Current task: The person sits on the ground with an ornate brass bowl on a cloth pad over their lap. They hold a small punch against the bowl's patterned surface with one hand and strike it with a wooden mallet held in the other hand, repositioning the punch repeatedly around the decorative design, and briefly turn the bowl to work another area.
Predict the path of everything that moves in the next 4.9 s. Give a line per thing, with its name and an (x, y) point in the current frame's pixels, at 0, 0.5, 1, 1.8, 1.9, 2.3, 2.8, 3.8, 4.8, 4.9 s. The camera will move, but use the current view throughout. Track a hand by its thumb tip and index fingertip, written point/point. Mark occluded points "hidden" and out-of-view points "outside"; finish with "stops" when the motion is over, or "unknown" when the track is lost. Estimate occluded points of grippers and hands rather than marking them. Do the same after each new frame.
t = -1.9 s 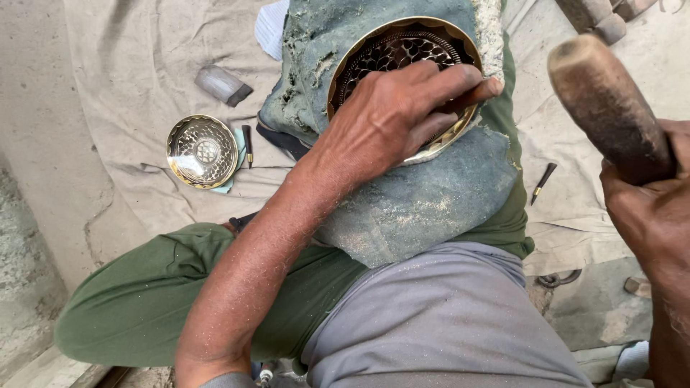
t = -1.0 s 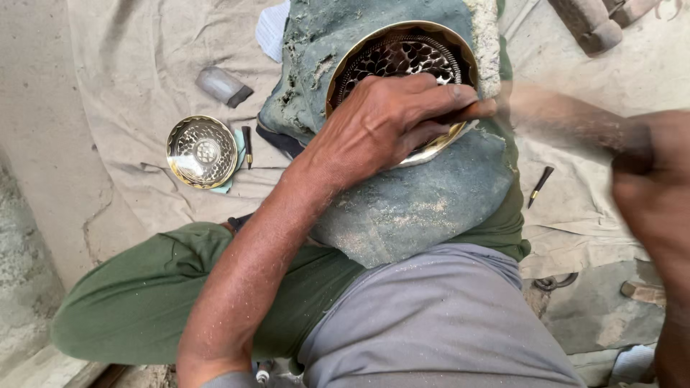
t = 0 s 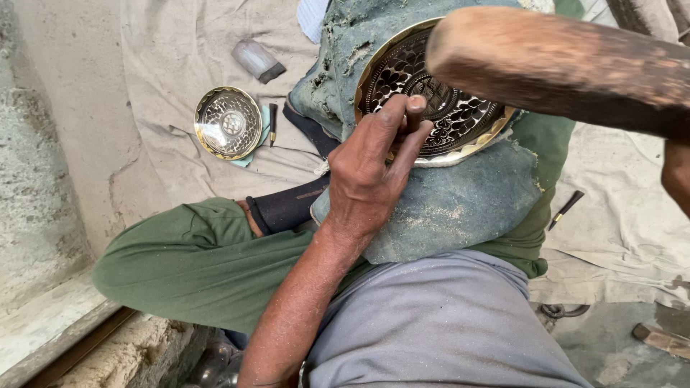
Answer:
wooden mallet stick: (577, 70) (551, 72) (540, 80) (550, 73) (544, 64) (548, 74) (608, 47) (660, 20) (519, 256) (519, 256)
small brown-handled punch: (413, 114) (415, 114) (413, 113) (419, 110) (418, 110) (420, 109) (409, 108) (368, 131) (447, 154) (446, 159)
left hand: (427, 130)/(409, 94) (429, 132)/(410, 93) (426, 129)/(407, 91) (425, 127)/(411, 88) (427, 129)/(414, 88) (428, 130)/(416, 92) (425, 128)/(407, 87) (400, 138)/(369, 103) (419, 179)/(430, 143) (417, 186)/(428, 148)
right hand: (621, 117)/(642, 102) (613, 98)/(636, 82) (602, 94)/(626, 77) (594, 93)/(622, 72) (595, 91)/(623, 70) (592, 94)/(622, 73) (593, 93)/(626, 70) (604, 76)/(647, 44) (479, 114)/(498, 98) (485, 113)/(515, 75)

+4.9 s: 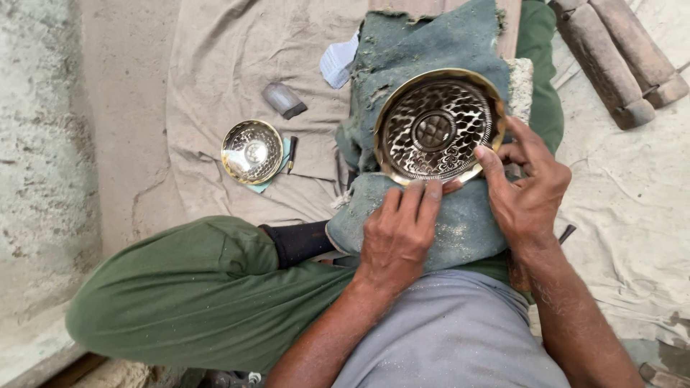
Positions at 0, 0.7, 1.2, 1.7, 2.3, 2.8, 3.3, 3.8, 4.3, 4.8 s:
large ornate brass bowl: (440, 128) (438, 134) (441, 140) (441, 142) (438, 147) (434, 153) (441, 142) (447, 128) stops
wooden mallet stick: (519, 277) (519, 277) (519, 277) (519, 277) (519, 277) (519, 277) (519, 277) (506, 265) (608, 201) (615, 184)
small brown-handled punch: (448, 186) (446, 218) hidden hidden (492, 279) (403, 212) (405, 222) (412, 182) (433, 160) (420, 160)
white knotted rope: (342, 200) (342, 200) (339, 190) (336, 180) (402, 227) (430, 193) (431, 195) (443, 179) stops
left hand: (423, 211)/(433, 176) (434, 222)/(425, 211) (353, 163)/(358, 152) (327, 143)/(321, 151) (499, 285)/(480, 264) (396, 210)/(405, 191) (411, 217)/(406, 196) (407, 192)/(407, 170) (441, 180)/(432, 144) (433, 171)/(419, 142)
right hand: (482, 149)/(506, 119) (485, 139)/(498, 109) (480, 140)/(492, 112) (488, 131)/(497, 108) (494, 129)/(499, 108) (490, 139)/(494, 122) (497, 143)/(507, 122) (505, 264)/(508, 213) (545, 245)/(571, 203) (573, 197)/(596, 175)

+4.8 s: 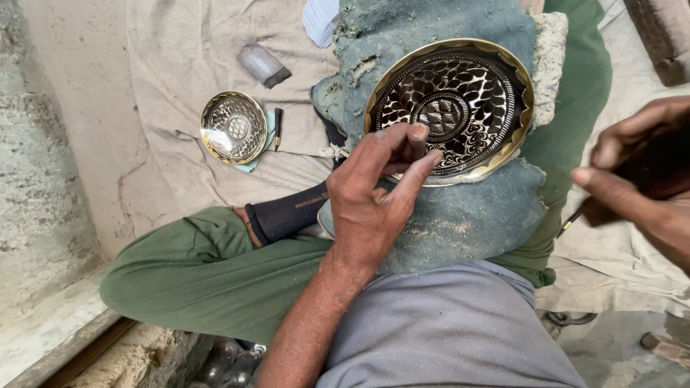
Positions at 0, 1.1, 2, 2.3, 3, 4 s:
wooden mallet stick: (652, 170) (546, 74) (541, 73) (526, 71) (573, 39) (568, 90)
small brown-handled punch: (417, 143) (411, 130) (413, 122) (414, 123) (423, 123) (433, 124)
left hand: (433, 155)/(416, 122) (429, 145)/(403, 113) (428, 145)/(402, 111) (429, 145)/(406, 110) (435, 147)/(416, 109) (439, 147)/(426, 102)
right hand: (596, 174)/(627, 147) (642, 73)/(620, 42) (633, 73)/(612, 37) (624, 77)/(592, 38) (621, 77)/(609, 45) (623, 101)/(616, 76)

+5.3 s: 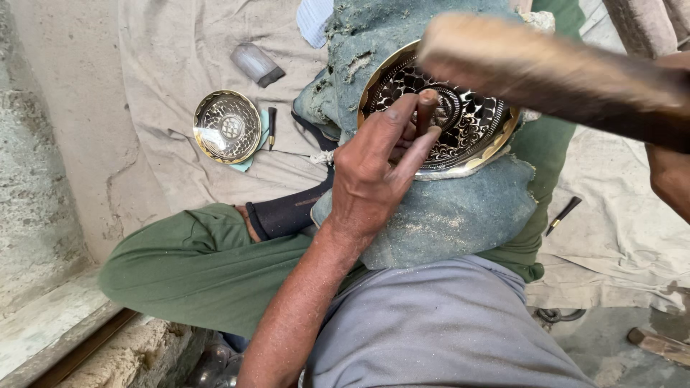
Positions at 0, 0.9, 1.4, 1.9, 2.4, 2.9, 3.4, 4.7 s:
wooden mallet stick: (566, 81) (605, 66) (648, 66) (593, 107) (624, 96) outside (665, 93) outside
small brown-handled punch: (425, 112) (443, 111) (454, 110) (458, 114) (463, 115) (473, 114) (475, 116) (508, 121)
left hand: (435, 139)/(421, 97) (443, 137)/(434, 89) (449, 139)/(446, 92) (446, 141)/(454, 91) (449, 142)/(458, 89) (450, 144)/(465, 92) (448, 139)/(469, 91) (496, 149)/(516, 96)
right hand: (664, 133)/(637, 151) (648, 143)/(645, 171) (638, 148)/(643, 179) (632, 153)/(645, 186) (627, 158)/(650, 194) (619, 150)/(610, 169) (624, 151)/(616, 159) (647, 177)/(689, 149)

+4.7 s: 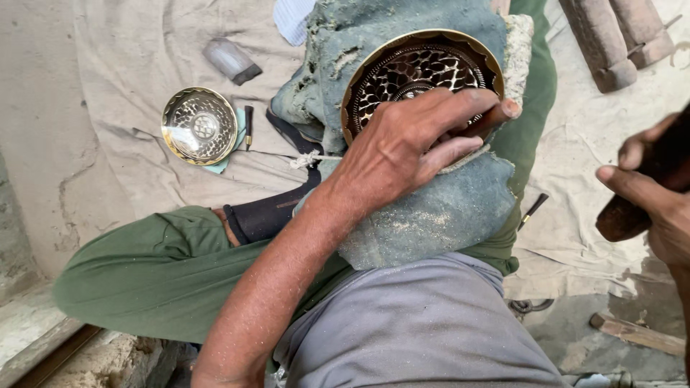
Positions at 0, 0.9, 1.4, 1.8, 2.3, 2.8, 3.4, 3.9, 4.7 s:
wooden mallet stick: (658, 178) outside (624, 199) (652, 216) (604, 210) (670, 266) (588, 219) (658, 277) (609, 221)
small brown-handled punch: (491, 120) (520, 136) (519, 143) (520, 148) (519, 152) (516, 156) (514, 158) (516, 157) (524, 160)
left hand: (478, 147)/(499, 96) (496, 159)/(534, 111) (493, 161)/(537, 119) (492, 160)/(538, 122) (490, 162)/(535, 130) (491, 161)/(538, 132) (487, 158)/(541, 136) (489, 159)/(537, 135) (501, 166)/(552, 138)
right hand: (607, 174)/(642, 148) (642, 235)/(638, 247) (611, 245)/(638, 230) (604, 254)/(638, 251) (595, 253)/(616, 258) (595, 260)/(594, 264) (573, 253)/(600, 257) (594, 249)/(615, 251) (548, 246)/(566, 243)

